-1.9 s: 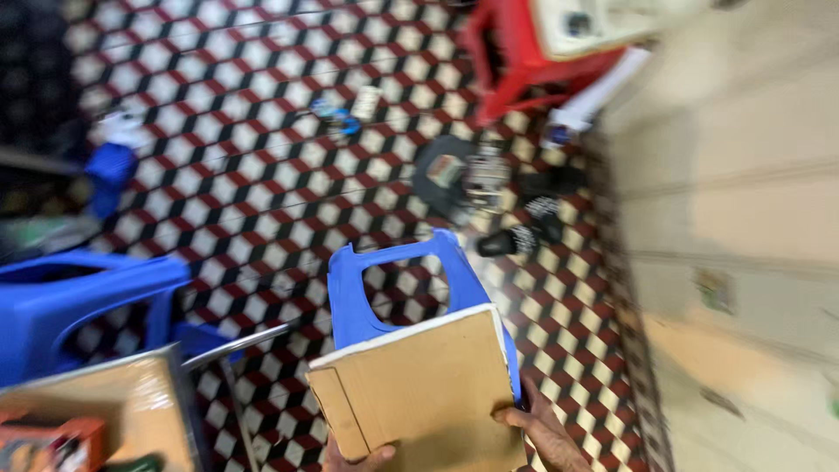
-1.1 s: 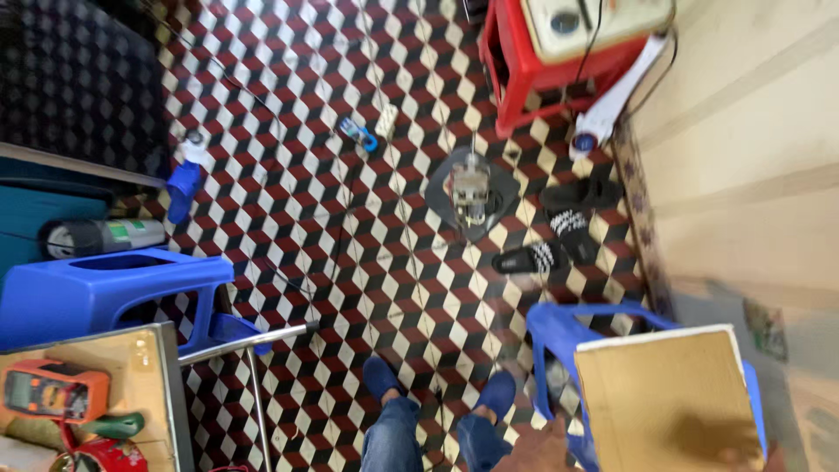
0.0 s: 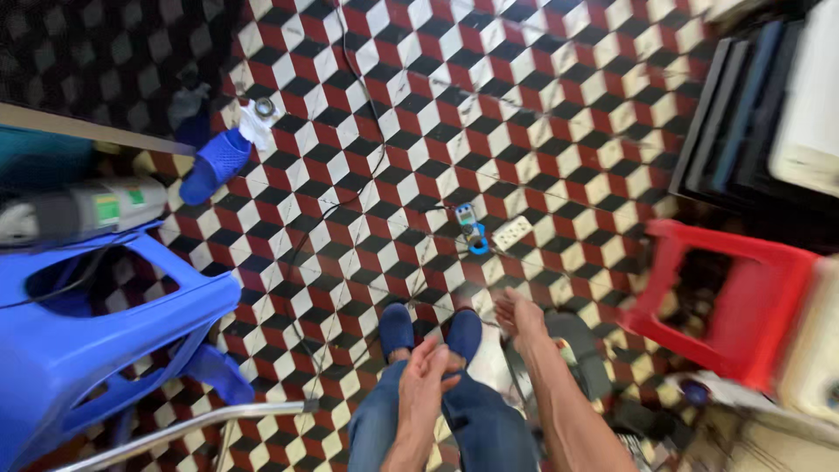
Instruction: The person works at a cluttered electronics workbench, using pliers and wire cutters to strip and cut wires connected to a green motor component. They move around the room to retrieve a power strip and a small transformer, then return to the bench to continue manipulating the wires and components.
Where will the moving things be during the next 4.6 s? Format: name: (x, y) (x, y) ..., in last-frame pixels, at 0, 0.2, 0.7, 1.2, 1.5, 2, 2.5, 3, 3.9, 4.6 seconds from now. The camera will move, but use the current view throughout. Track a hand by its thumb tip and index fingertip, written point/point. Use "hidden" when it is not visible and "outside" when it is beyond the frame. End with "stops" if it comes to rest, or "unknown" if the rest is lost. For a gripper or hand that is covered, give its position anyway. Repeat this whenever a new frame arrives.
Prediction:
white power strip: (511, 232) (511, 232) (492, 245) (296, 307) hidden hidden outside outside outside outside
blue clamp meter: (471, 228) (471, 228) (457, 257) (308, 428) outside outside outside outside outside outside
left hand: (442, 351)/(437, 343) (434, 308)/(435, 303) (446, 355)/(449, 348) (384, 417)/(381, 394) (101, 394)/(153, 336) outside outside outside outside outside
right hand: (508, 288)/(498, 297) (503, 262)/(504, 274) (491, 270)/(495, 270) (444, 295)/(444, 289) outside unknown

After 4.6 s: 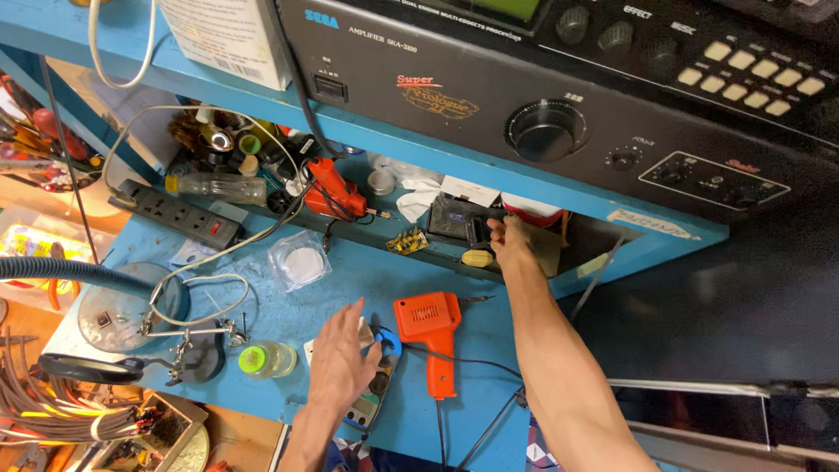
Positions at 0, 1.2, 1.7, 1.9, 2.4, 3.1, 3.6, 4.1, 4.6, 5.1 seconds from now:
white power strip: (334, 341) (322, 317) stops
blue clamp meter: (374, 383) (346, 356) stops
thin black wire: hidden (573, 246) (351, 368) (296, 404) outside outside outside outside outside outside
left hand: (378, 345)/(359, 301) (388, 324)/(373, 301) (297, 365)/(330, 345) (213, 430)/(255, 401) outside outside outside outside outside outside
right hand: (507, 213)/(503, 213) (532, 267)/(515, 257) (398, 327)/(384, 333) (380, 339)/(367, 342) (319, 440)/(323, 444) outside outside outside outside outside

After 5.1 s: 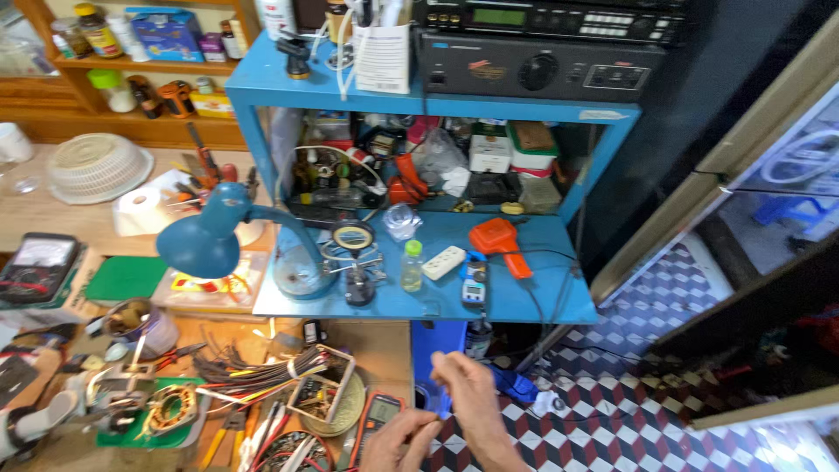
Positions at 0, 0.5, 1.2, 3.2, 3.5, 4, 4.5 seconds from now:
thin black wire: (430, 393) (430, 332) (458, 289) hidden hidden hidden hidden
small transformer with wire leads: hidden hidden hidden (392, 164) (392, 148) (470, 160) (517, 161)
left hand: (436, 427)/(437, 423) (400, 379)/(405, 379) (438, 345)/(440, 338) unknown
right hand: (439, 356)/(435, 378) (467, 272)/(455, 286) (478, 230)/(475, 243) (390, 164)/(389, 141) (390, 153)/(393, 138) (456, 140)/(460, 138) (523, 153)/(521, 155)

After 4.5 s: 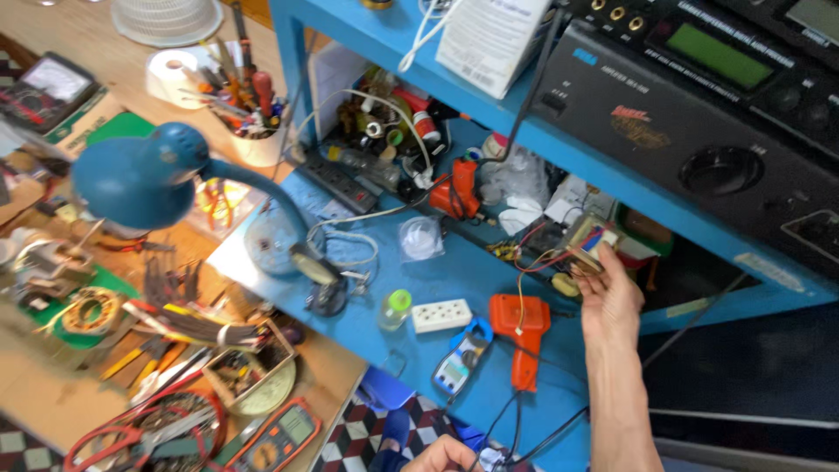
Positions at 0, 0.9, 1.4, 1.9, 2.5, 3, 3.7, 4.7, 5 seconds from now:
thin black wire: hidden outside outside outside (18, 233) (46, 203) (95, 226) (96, 254) (96, 254)
small transformer with wire leads: (590, 244) (26, 395) outside (28, 87) (146, 136) (154, 146) (154, 146) (151, 144) (146, 142)
right hand: (603, 248)/(599, 245) outside/(15, 395) outside outside (102, 129)/(132, 124) (106, 162)/(116, 155) (104, 151)/(114, 141) (113, 151)/(121, 153) (173, 139)/(182, 141)

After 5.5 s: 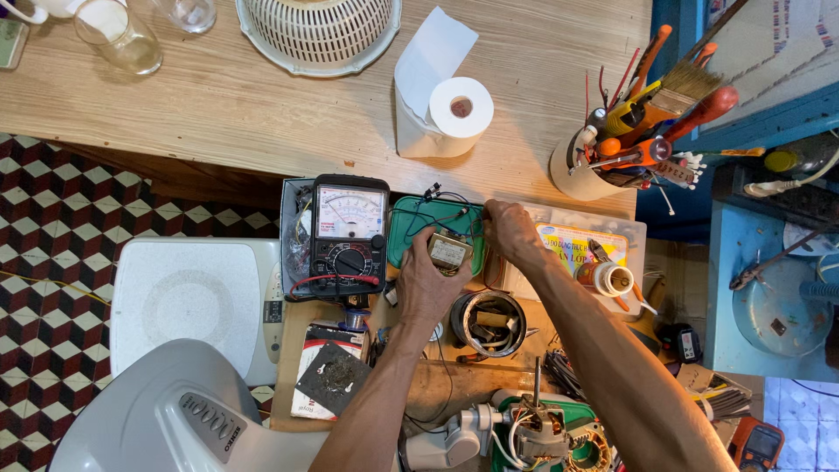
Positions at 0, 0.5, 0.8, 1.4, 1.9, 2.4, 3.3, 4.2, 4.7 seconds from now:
small transformer with wire leads: (448, 253) (454, 248) (454, 271) stops
left hand: (469, 265)/(431, 228) (475, 265)/(442, 230) (519, 294)/(515, 280) (479, 364)/(486, 358) (491, 421)/(488, 409) (466, 444)/(465, 429) outside (470, 441)/(476, 435) (472, 459)/(473, 452)
right hand: (487, 221)/(487, 216) (525, 227)/(530, 231) (503, 243)/(510, 254) (513, 412)/(482, 414) (491, 460)/(476, 452) outside outside outside outside

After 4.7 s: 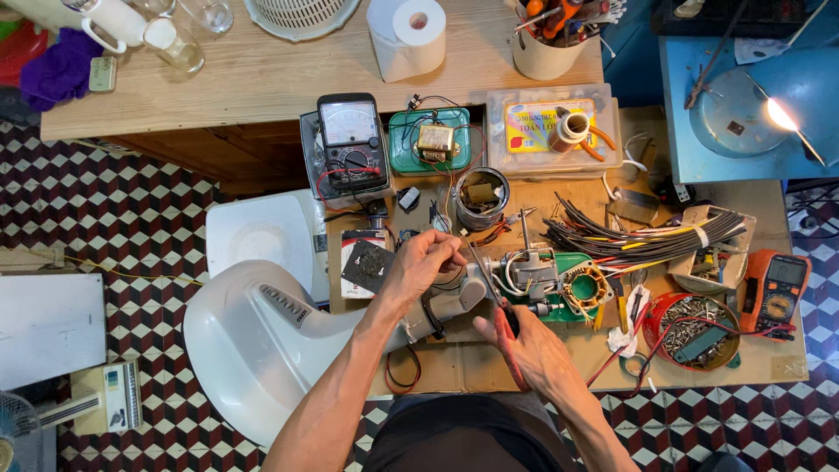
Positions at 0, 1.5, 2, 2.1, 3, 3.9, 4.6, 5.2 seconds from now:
red-handled scissors: (499, 312) (469, 302) (468, 219) (466, 210) (465, 205) (528, 226) (509, 258) (515, 257)
left hand: (454, 241)/(460, 247) (436, 261)/(434, 256) (442, 290)/(444, 281) (442, 291)/(445, 283) (438, 250)/(424, 239) (416, 242)/(425, 247) (440, 239)/(442, 240) (440, 238)/(440, 237)
right hand: (480, 324)/(505, 308) (453, 305)/(462, 334) (448, 241)/(461, 237) (442, 230)/(454, 226) (438, 228)/(443, 223) (504, 236)/(518, 227) (474, 278)/(482, 273) (477, 278)/(485, 269)

